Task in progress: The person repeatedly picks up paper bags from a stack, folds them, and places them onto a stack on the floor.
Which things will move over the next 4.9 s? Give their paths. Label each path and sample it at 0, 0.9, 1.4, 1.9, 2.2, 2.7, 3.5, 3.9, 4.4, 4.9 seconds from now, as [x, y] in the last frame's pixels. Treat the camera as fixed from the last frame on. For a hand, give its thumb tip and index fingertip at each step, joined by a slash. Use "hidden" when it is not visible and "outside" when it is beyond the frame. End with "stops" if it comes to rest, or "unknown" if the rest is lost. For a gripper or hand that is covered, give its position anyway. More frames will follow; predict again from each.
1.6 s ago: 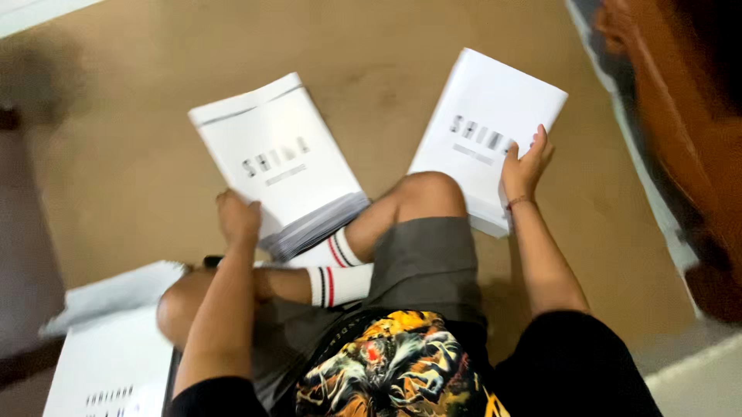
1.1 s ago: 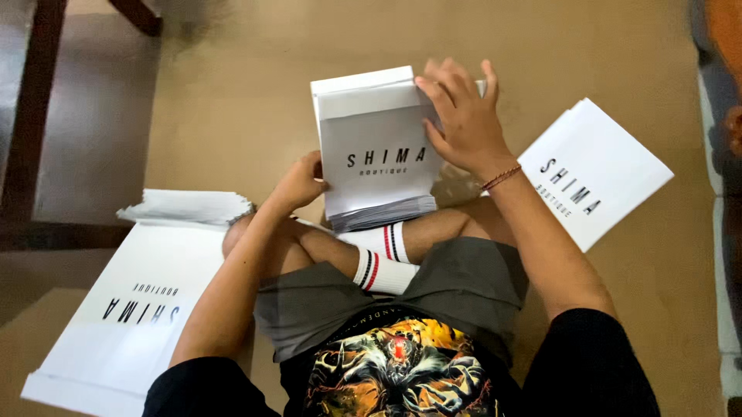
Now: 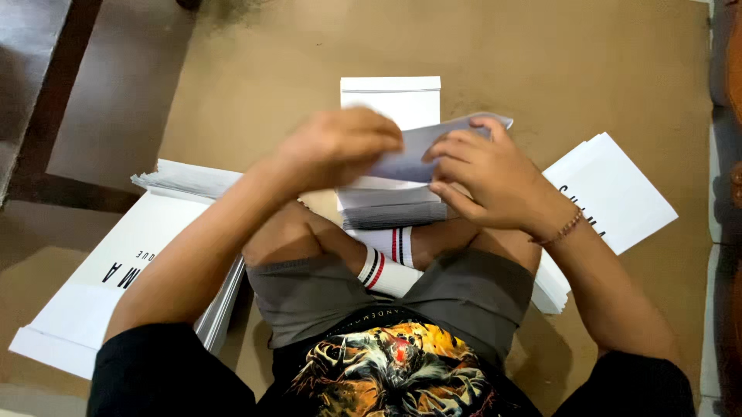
white SHIMA paper bag: [406, 160] [396, 153] [414, 143] [399, 144] [387, 109] [419, 154] [436, 121] [459, 142] [493, 153] [437, 151]
left hand: [385, 147]/[402, 152] [330, 139]/[351, 124] [372, 161]/[366, 155] [348, 147]/[336, 150] [397, 136]/[408, 151] [380, 121]/[384, 153] [438, 148]/[407, 169] [422, 123]/[428, 100] [428, 101]/[413, 60] [370, 108]/[370, 115]
right hand: [427, 187]/[444, 184] [466, 155]/[467, 130] [399, 162]/[385, 151] [454, 145]/[455, 147] [428, 145]/[430, 126] [445, 193]/[451, 135] [435, 149]/[478, 169] [462, 156]/[454, 141] [510, 147]/[540, 163] [497, 147]/[530, 163]

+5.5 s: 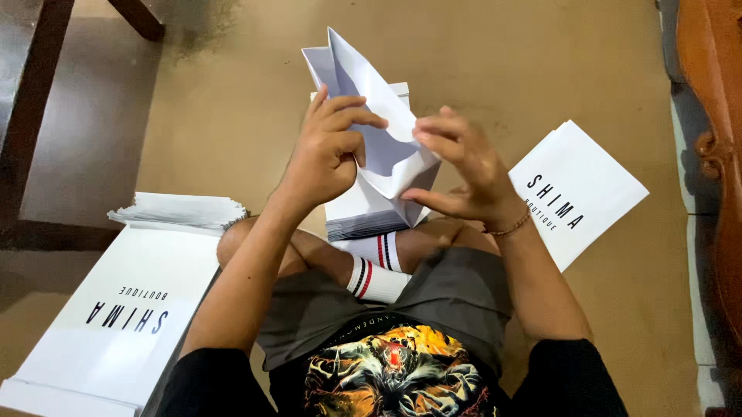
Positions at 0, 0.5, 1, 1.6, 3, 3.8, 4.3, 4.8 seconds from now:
white SHIMA paper bag: [380, 139] [369, 128] [374, 128] [416, 187] [583, 189] [562, 197] stops
white SHIMA paper bag: [354, 197] [354, 197] [354, 197] [354, 197] [354, 197] [388, 143] [361, 154] [337, 167]
left hand: [353, 140]/[360, 166] [373, 180]/[370, 152] [389, 160]/[350, 177] [425, 181]/[427, 170] [332, 162]/[318, 149] [326, 179]/[321, 169] [329, 174]/[294, 126] [333, 141]/[340, 141]
right hand: [399, 193]/[413, 137] [392, 168]/[404, 151] [388, 171]/[429, 177] [413, 171]/[417, 157] [590, 231]/[616, 217] [472, 155]/[476, 128] [420, 128]/[406, 103] [414, 172]/[405, 151]

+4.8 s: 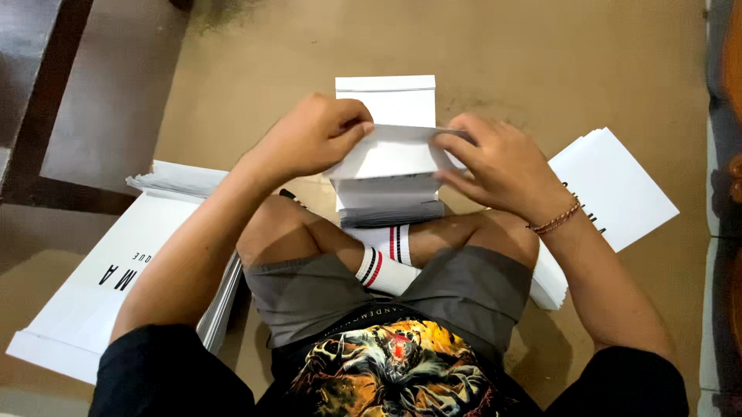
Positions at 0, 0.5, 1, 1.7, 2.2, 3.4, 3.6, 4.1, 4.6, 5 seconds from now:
white SHIMA paper bag: [392, 160] [410, 166] [396, 153] [399, 142] [384, 140] [414, 141] [434, 128] [474, 145] [442, 138] [419, 149]
left hand: [364, 129]/[372, 130] [395, 192]/[411, 169] [328, 141]/[342, 128] [358, 168]/[351, 163] [332, 159]/[324, 156] [411, 161]/[379, 183] [429, 174]/[386, 180] [451, 169]/[439, 135] [388, 126]/[413, 82] [381, 131]/[384, 162]
right hand: [443, 168]/[437, 146] [426, 192]/[449, 178] [474, 155]/[470, 146] [430, 162]/[414, 147] [448, 134]/[451, 142] [447, 165]/[437, 177] [431, 149]/[468, 186] [440, 158]/[448, 147] [469, 152]/[509, 168] [432, 194]/[460, 137]

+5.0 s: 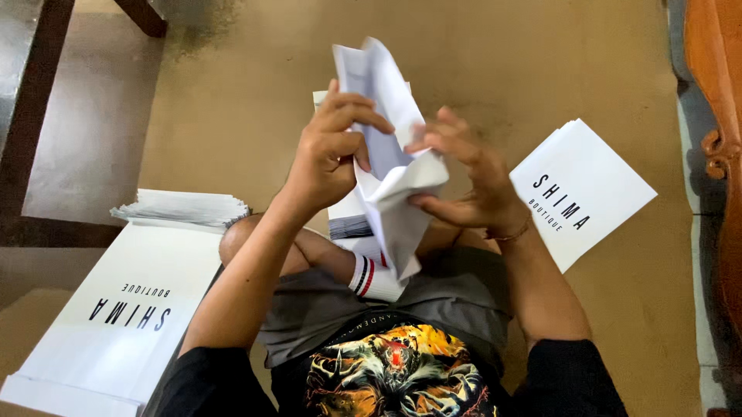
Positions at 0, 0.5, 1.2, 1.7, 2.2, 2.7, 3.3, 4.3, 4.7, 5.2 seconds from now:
white SHIMA paper bag: [392, 156] [378, 157] [412, 167] [410, 199] [443, 141] [601, 183] [569, 198] stops
white SHIMA paper bag: [345, 208] [345, 208] [345, 208] [345, 208] [345, 208] [345, 208] [381, 151] [300, 185] [303, 190] [331, 174]
left hand: [354, 142]/[359, 171] [372, 205]/[376, 171] [390, 168]/[372, 121] [354, 160]/[339, 166] [271, 110]/[250, 89] [330, 154]/[318, 140] [313, 178]/[308, 172] [328, 145]/[327, 147] [318, 132]/[306, 141] [308, 198]/[270, 184]
right hand: [409, 199]/[428, 142] [402, 188]/[422, 178] [424, 202]/[419, 204] [493, 138]/[514, 148] [484, 148]/[504, 140] [620, 221]/[644, 205] [546, 196]/[566, 180] [406, 165]/[397, 160] [406, 210]/[402, 218] [424, 169]/[459, 162]

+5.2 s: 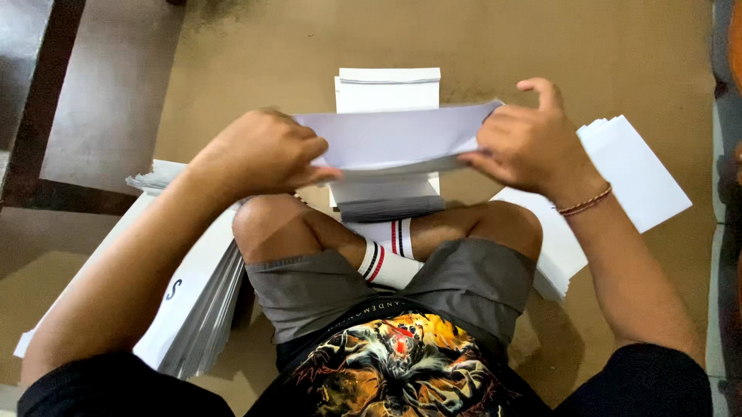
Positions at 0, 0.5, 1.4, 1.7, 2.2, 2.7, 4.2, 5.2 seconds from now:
white SHIMA paper bag: [394, 145] [393, 154] [385, 138] [372, 97] [412, 145] [426, 123] [405, 113] [402, 124]
left hand: [337, 176]/[299, 159] [318, 147]/[340, 137] [338, 149]/[317, 155] [368, 140]/[388, 141] [372, 108]/[381, 146] [405, 143]/[398, 143] [431, 128]/[430, 148] [414, 145]/[369, 171]
right hand: [458, 154]/[494, 149] [456, 165]/[454, 132] [446, 136]/[452, 145] [420, 143]/[436, 123] [428, 195]/[442, 175] [452, 134]/[445, 144] [442, 163]/[465, 161] [421, 170]/[451, 178]

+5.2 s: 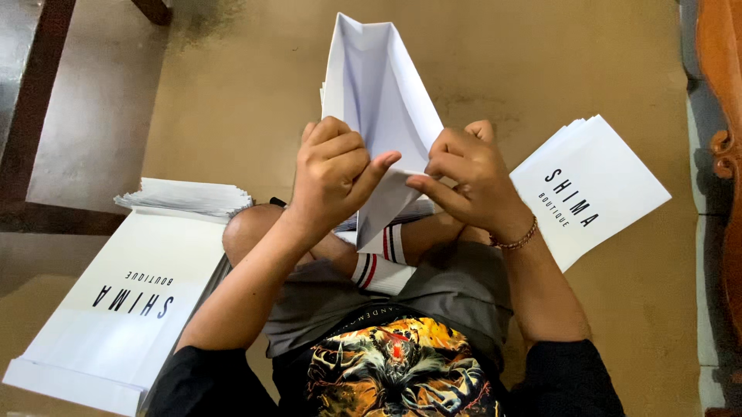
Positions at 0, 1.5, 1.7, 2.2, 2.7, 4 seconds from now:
white SHIMA paper bag: [380, 133] [463, 133] [575, 135] [569, 210] [583, 196] [583, 196]
white SHIMA paper bag: [337, 97] [337, 97] [337, 97] [337, 97] [411, 137] [328, 179]
left hand: [395, 153]/[353, 180] [335, 103]/[304, 18] [343, 113]/[341, 98] [334, 168]/[305, 156] [334, 173]/[327, 163] [334, 138]/[352, 112]
right hand: [404, 177]/[434, 183] [542, 122]/[563, 103] [656, 144]/[690, 123] [618, 240]/[643, 233] [492, 159]/[506, 130] [398, 187]/[413, 146]

